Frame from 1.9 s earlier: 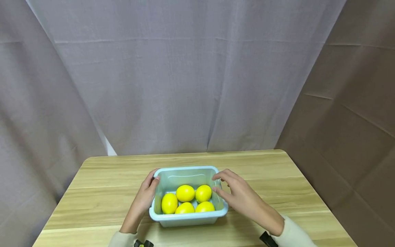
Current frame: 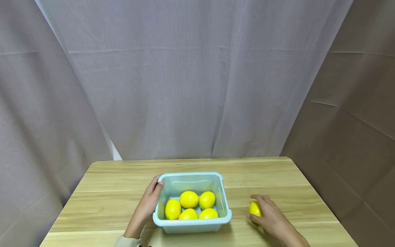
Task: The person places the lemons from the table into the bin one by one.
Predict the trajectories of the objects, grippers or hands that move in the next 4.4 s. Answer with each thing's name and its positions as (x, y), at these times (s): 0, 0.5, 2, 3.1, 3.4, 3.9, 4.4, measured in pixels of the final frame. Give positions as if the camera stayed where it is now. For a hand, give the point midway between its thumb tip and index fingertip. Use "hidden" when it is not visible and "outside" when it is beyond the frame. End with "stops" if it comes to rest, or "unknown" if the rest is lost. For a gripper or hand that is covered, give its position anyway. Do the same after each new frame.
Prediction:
yellow lemon: (256, 211) (257, 211) (254, 213) (254, 214) (253, 213) (252, 208) (244, 201)
right hand: (255, 204) (254, 207) (251, 209) (254, 211) (253, 209) (250, 203) (241, 197)

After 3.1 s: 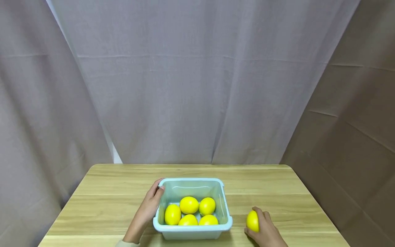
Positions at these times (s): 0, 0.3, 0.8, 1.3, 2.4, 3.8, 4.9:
yellow lemon: (254, 222) (253, 220) (253, 215) (245, 207) (216, 198) (202, 198) hidden
right hand: (254, 218) (253, 216) (250, 209) (242, 203) (216, 196) (205, 197) unknown

